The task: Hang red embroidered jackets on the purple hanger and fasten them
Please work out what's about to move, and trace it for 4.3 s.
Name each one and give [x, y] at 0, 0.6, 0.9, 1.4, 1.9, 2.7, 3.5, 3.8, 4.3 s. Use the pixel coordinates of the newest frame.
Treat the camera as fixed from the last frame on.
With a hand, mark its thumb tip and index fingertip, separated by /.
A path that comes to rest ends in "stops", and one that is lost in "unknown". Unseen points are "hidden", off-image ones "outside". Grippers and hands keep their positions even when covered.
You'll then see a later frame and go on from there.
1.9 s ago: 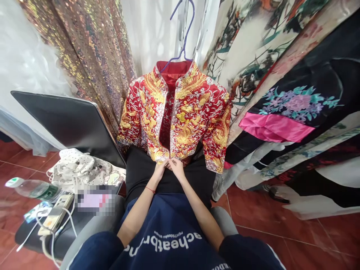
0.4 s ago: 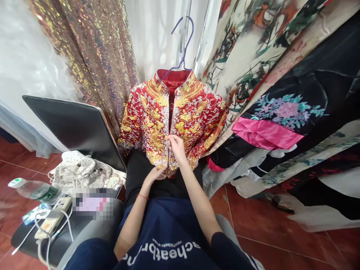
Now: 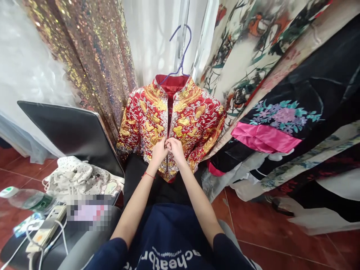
left hand: [166, 146]/[167, 143] [170, 144]/[170, 141] [169, 141]/[169, 140] [154, 91]/[154, 75] [161, 79]/[159, 82] [137, 96]/[135, 100] unknown
right hand: [167, 139]/[167, 145] [168, 104]/[165, 108] [168, 101]/[164, 107] [167, 103]/[169, 101] [192, 85]/[194, 87] [211, 102]/[212, 109] [194, 79]/[192, 82] [193, 77]/[190, 78] [185, 87]/[188, 80]

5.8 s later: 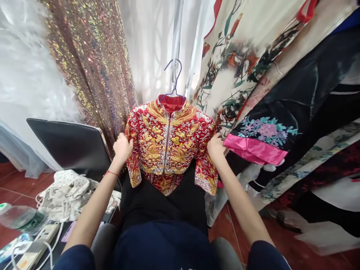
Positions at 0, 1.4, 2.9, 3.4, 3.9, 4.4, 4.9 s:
red and gold embroidered jacket: [170, 139] [172, 140] [173, 139] [173, 141] [171, 145] [178, 145] [180, 145]
left hand: [132, 139]/[126, 136] [163, 136]/[156, 129] [154, 175]/[156, 181] [164, 137]/[154, 131] [136, 117]/[135, 112] [127, 102]/[131, 104] [122, 108]/[119, 106]
right hand: [210, 137]/[213, 131] [164, 152]/[163, 158] [164, 171]/[164, 169] [179, 111]/[184, 106] [180, 111]/[183, 112] stops

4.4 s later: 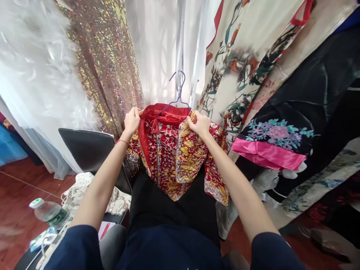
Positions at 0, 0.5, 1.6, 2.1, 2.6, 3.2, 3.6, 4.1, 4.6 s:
red and gold embroidered jacket: [184, 149] [187, 149] [207, 152] [209, 155] [200, 169] [174, 212] [172, 208] [160, 178] [166, 175]
left hand: [137, 110]/[141, 112] [133, 116]/[130, 114] [186, 115]/[189, 115] [184, 125]/[187, 116] unknown
right hand: [188, 117]/[192, 119] [187, 117]/[191, 118] [213, 118]/[217, 123] [231, 128]/[222, 136] [178, 170]/[179, 172] [192, 176]/[187, 164] [201, 216]/[203, 222] [201, 221]/[196, 218] [173, 147]/[174, 143]

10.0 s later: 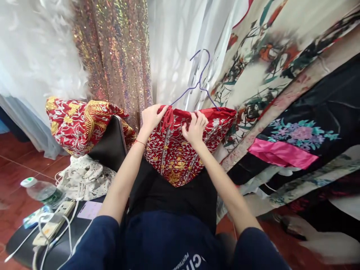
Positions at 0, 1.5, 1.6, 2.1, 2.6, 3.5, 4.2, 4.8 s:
red embroidered skirt: [183, 145] [188, 145] [189, 146] [189, 146] [187, 146] [189, 145] stops
left hand: [166, 106]/[160, 114] [170, 111]/[162, 117] [170, 112]/[163, 117] [169, 119]/[164, 118] [166, 126]/[164, 117] [170, 117]/[166, 116] [176, 111]/[169, 114] [176, 112]/[168, 116]
right hand: [185, 123]/[188, 114] [171, 124]/[171, 114] [172, 125]/[172, 118] [179, 128]/[175, 130] [168, 137]/[177, 137] [174, 119]/[172, 120] [171, 127]/[171, 135] [168, 153]/[169, 157]

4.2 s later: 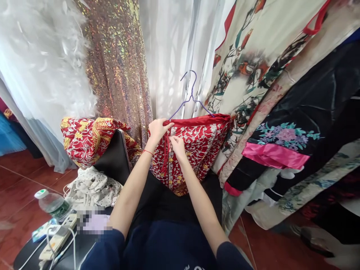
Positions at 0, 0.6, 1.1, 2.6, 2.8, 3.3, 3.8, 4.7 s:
red embroidered skirt: [188, 152] [189, 151] [185, 153] [186, 166] [185, 167] [184, 169] [170, 182] [166, 134]
left hand: [173, 122]/[167, 125] [173, 123]/[166, 127] [161, 122]/[163, 123] [162, 138]/[158, 138] [167, 146]/[160, 142] [171, 154]/[162, 154] [167, 140]/[162, 142] [158, 118]/[158, 111]
right hand: [170, 137]/[170, 143] [169, 161]/[170, 165] [218, 122]/[219, 115] [218, 152]/[224, 154] [216, 153]/[219, 155] [209, 161]/[216, 157] [167, 169]/[171, 143] [172, 100]/[175, 100]

